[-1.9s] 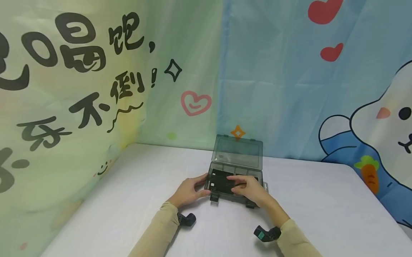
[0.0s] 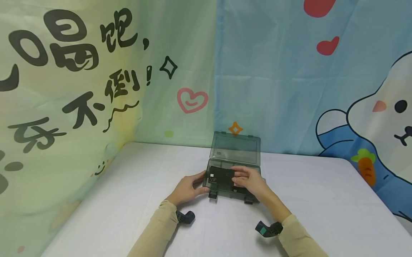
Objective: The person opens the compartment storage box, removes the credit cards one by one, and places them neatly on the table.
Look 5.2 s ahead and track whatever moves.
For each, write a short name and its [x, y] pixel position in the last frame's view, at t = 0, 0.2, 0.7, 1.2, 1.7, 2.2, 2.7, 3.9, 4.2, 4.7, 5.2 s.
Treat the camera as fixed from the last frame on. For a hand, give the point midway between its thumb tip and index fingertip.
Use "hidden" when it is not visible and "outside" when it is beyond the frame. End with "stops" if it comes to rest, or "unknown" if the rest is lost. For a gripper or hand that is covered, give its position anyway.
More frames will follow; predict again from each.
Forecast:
black credit card: [222, 176] [224, 175] [232, 172] [238, 172] [242, 170] [250, 168] [255, 169] [284, 173] [284, 176] [282, 179] [282, 179]
right hand: [236, 172] [238, 170] [246, 168] [251, 167] [257, 166] [264, 164] [270, 164] [299, 171] [297, 173] stops

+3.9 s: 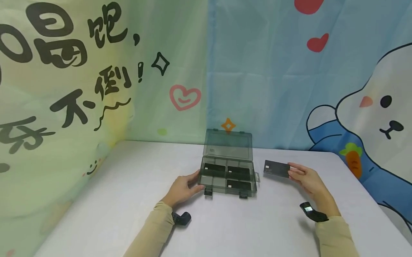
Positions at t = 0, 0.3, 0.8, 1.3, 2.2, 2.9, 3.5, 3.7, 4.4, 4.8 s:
black credit card: [277, 168] [276, 171] [275, 174] stops
right hand: [291, 166] [289, 167] [288, 171] [287, 170] [284, 173] [280, 174] [282, 173] [281, 173] [273, 164] [260, 166]

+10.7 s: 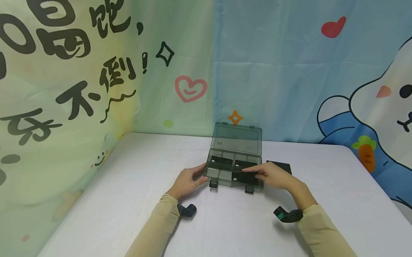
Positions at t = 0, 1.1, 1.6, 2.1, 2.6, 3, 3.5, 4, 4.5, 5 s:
black credit card: [245, 178] [246, 174] [249, 175] [257, 176] [254, 178] [251, 179] stops
right hand: [252, 172] [256, 166] [261, 168] [268, 169] [268, 174] [265, 174] stops

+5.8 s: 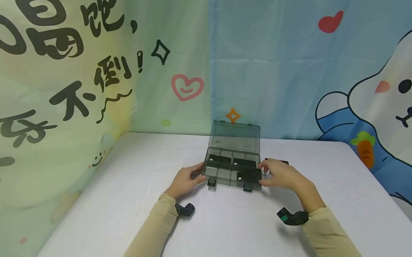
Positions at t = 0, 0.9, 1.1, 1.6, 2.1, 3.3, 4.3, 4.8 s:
black credit card: [249, 176] [249, 175] [247, 175] [244, 174] [240, 176] [258, 174] stops
right hand: [262, 174] [262, 173] [261, 174] [257, 172] [254, 171] [269, 168] [269, 174] [272, 173]

